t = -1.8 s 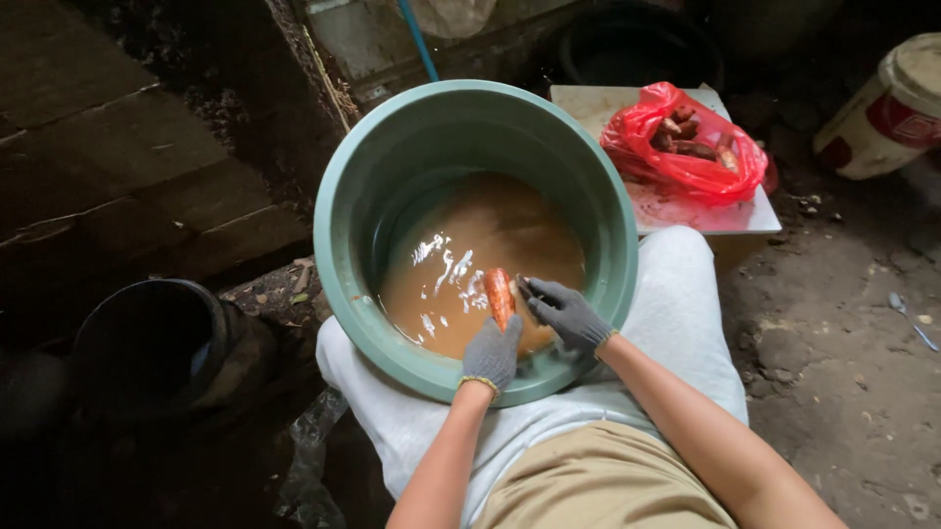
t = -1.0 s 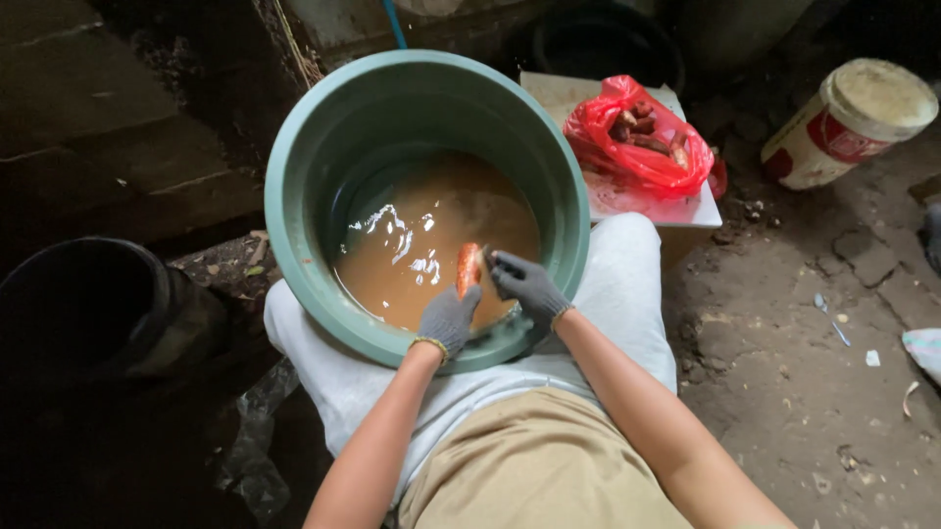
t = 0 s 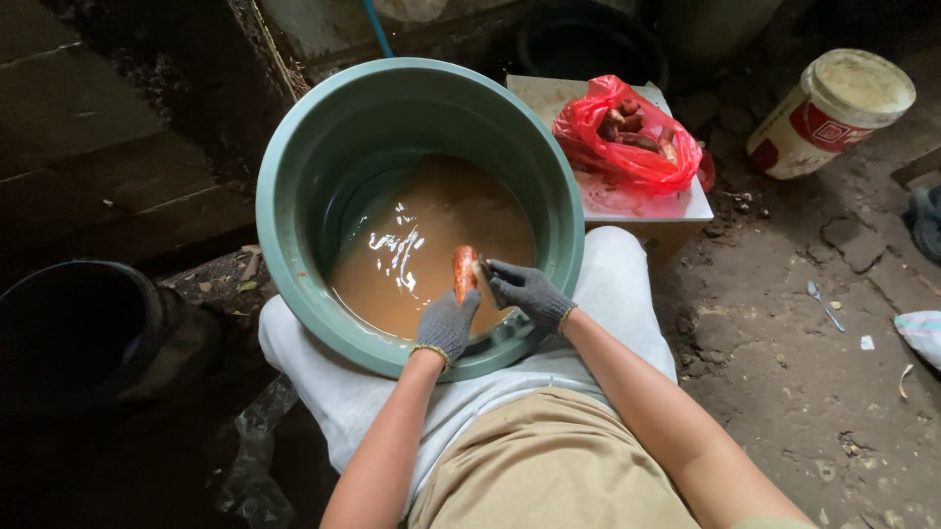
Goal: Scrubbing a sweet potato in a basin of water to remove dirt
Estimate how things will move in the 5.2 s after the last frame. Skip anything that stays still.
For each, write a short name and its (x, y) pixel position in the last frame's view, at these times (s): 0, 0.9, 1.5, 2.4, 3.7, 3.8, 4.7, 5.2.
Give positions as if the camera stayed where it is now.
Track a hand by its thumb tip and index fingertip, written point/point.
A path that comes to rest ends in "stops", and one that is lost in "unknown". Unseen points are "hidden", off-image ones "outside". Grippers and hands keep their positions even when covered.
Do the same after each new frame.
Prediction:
small scrub brush: (485, 284) (486, 277) (499, 259) (496, 264) (501, 262) (492, 272) stops
left hand: (478, 290)/(461, 309) (479, 288)/(460, 306) (492, 300)/(471, 312) (495, 304)/(472, 313) (492, 304)/(470, 304) (486, 297)/(464, 298) stops
right hand: (493, 281)/(490, 261) (488, 285)/(488, 262) (504, 257)/(507, 246) (504, 260)/(507, 249) (504, 258)/(497, 254) (490, 274)/(484, 270) (494, 268)/(489, 254) (490, 276)/(487, 267)

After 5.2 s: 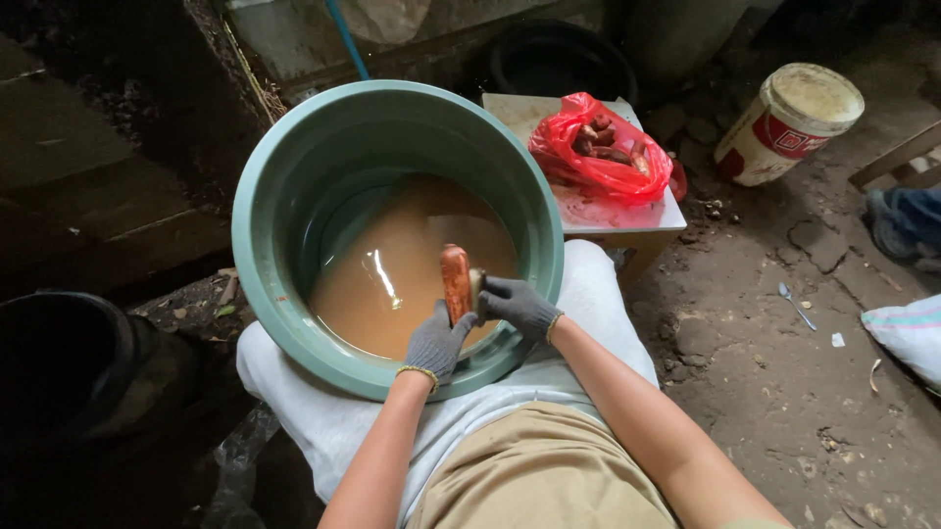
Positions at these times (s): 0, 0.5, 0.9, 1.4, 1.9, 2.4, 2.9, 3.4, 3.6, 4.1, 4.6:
reddish-orange sweet potato: (456, 284) (452, 277) (451, 277) (467, 296) (450, 283) (451, 281) (443, 300) (439, 303) (439, 286) (420, 272) (423, 285)
small scrub brush: (478, 292) (474, 296) (475, 299) (481, 263) (456, 274) (467, 240) (465, 248) (444, 281) (449, 268) (452, 260) (440, 276)
left hand: (475, 313)/(450, 317) (472, 309)/(446, 307) (470, 309)/(448, 312) (470, 322)/(450, 323) (459, 307)/(439, 312) (460, 306)/(438, 311) (449, 318)/(430, 320) (447, 311)/(433, 301) (447, 299)/(428, 287) (431, 288)/(407, 278) (440, 305)/(419, 281)
right hand: (475, 294)/(472, 284) (475, 299)/(469, 289) (480, 303)/(476, 289) (485, 282)/(489, 252) (464, 290)/(461, 262) (473, 254)/(474, 228) (471, 259)/(473, 239) (454, 292)/(444, 276) (458, 278)/(454, 261) (456, 272)/(461, 254) (448, 287)/(441, 269)

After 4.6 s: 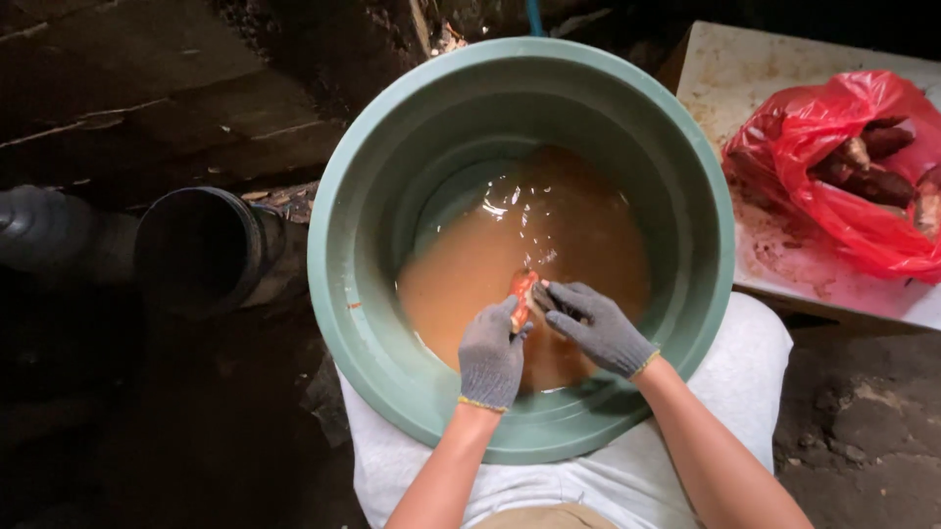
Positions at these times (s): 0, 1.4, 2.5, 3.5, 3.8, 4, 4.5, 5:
reddish-orange sweet potato: (520, 298) (539, 305) (527, 298) (545, 304) (534, 313) (522, 313) (520, 324) (521, 325)
small scrub brush: (541, 300) (556, 280) (568, 265) (580, 279) (559, 292) (545, 308) (535, 329) (543, 302)
left hand: (534, 326)/(516, 294) (542, 327)/(539, 300) (528, 318)/(509, 296) (546, 354)/(525, 333) (545, 365)/(534, 323) (538, 360)/(530, 330) (534, 356)/(524, 345) (537, 355)/(530, 349)
right hand: (546, 319)/(547, 288) (558, 292)/(565, 271) (570, 289)/(581, 268) (598, 278)/(571, 255) (573, 303)/(558, 271) (552, 334)/(548, 288) (549, 356)/(538, 315) (550, 326)/(548, 287)

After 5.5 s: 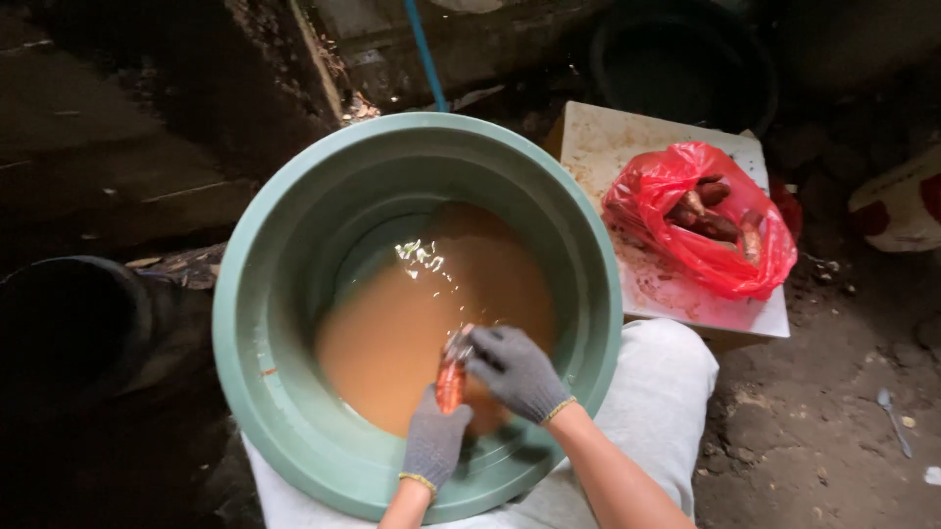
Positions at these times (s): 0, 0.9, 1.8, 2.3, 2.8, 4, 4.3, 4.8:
reddish-orange sweet potato: (450, 382) (443, 372) (458, 343) (455, 348) (458, 350) (455, 341) (454, 341) (453, 349)
small scrub brush: (460, 347) (453, 366) (486, 304) (465, 314) (470, 316) (491, 288) (476, 302) (462, 331)
left hand: (463, 413)/(455, 399) (468, 394)/(453, 393) (475, 369)/(448, 348) stops
right hand: (471, 367)/(466, 340) (458, 379)/(452, 341) (493, 322)/(495, 305) (474, 333)/(470, 303) (478, 338)/(475, 309) (495, 302)/(503, 275) (481, 325)/(482, 287) (469, 351)/(462, 316)

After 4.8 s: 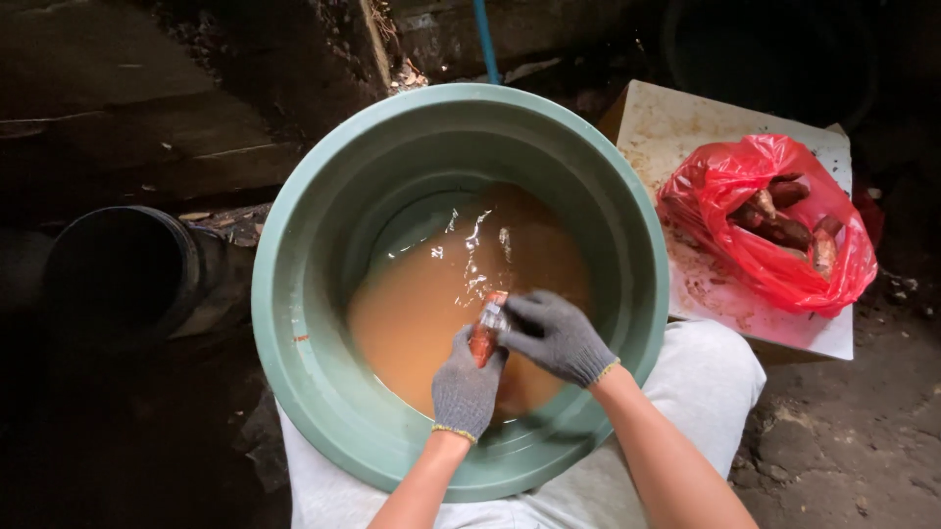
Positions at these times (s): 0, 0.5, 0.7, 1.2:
small scrub brush: (497, 317) (525, 291) (525, 302) (502, 315)
right hand: (503, 338)/(499, 302) (526, 309)/(534, 290) (521, 316)/(524, 298) (509, 339)/(507, 302)

